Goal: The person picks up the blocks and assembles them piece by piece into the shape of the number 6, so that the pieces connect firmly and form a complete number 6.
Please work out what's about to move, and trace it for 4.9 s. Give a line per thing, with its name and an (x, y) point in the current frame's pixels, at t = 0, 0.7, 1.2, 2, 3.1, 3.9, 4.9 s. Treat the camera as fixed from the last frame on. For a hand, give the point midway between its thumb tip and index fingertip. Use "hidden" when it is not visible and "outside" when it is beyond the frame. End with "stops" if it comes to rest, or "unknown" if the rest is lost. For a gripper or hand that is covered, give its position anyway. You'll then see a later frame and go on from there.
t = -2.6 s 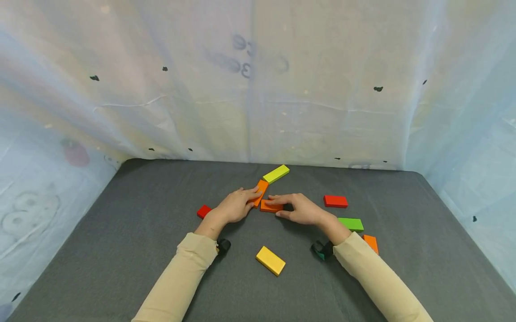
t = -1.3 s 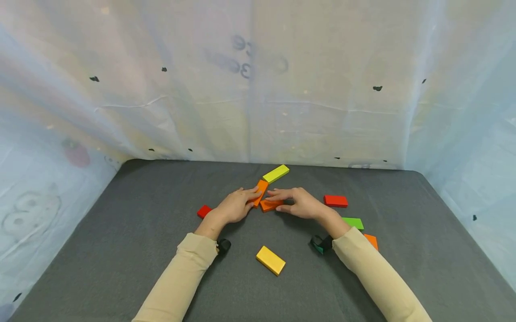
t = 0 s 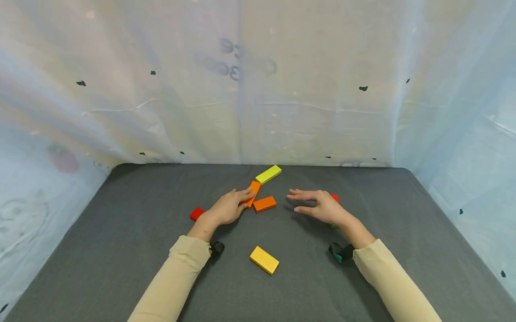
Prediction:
red block: (335, 198) (335, 198) (335, 198) (335, 198) (325, 198) (320, 199) (309, 199)
right hand: (289, 206) (300, 205) (308, 205) (318, 205) (322, 201) (315, 201) (303, 200)

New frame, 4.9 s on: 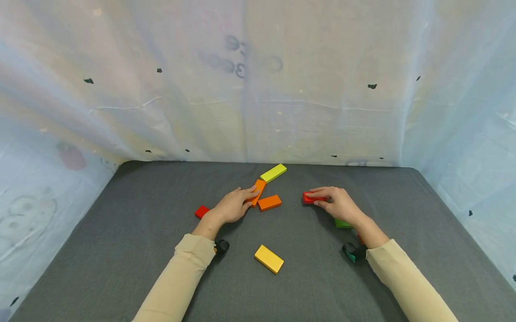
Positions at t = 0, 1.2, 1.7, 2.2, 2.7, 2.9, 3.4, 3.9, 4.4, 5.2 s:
red block: (314, 199) (300, 201) (295, 201) stops
right hand: (308, 200) (294, 202) (289, 202) (286, 203) (286, 203) (286, 202) (296, 204) (306, 207) (315, 210) (329, 219)

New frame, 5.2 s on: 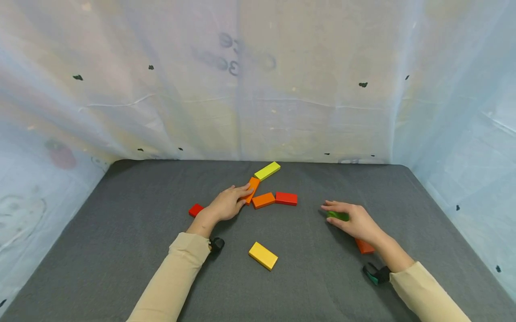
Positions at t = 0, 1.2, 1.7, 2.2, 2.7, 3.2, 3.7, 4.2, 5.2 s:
green block: (339, 216) (340, 218) (336, 217) (328, 214) (320, 211) (314, 209) (311, 208) stops
right hand: (322, 215) (334, 221) (329, 220) (323, 216) (314, 213) (308, 211) (307, 211) (304, 212) (308, 214)

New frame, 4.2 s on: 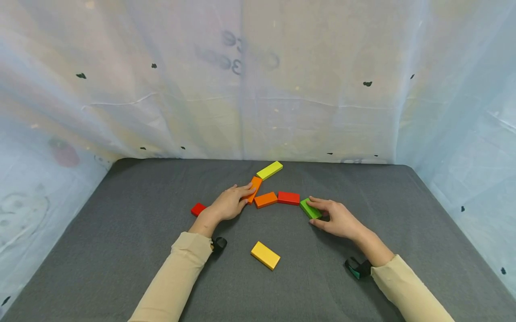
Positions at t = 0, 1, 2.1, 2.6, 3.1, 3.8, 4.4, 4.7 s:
orange block: (367, 244) (367, 244) (367, 244) (367, 244) (367, 241) (363, 237) (360, 236) (353, 232)
right hand: (307, 212) (311, 214) (339, 226) (348, 233) (355, 239) (352, 239) (351, 238) (344, 235)

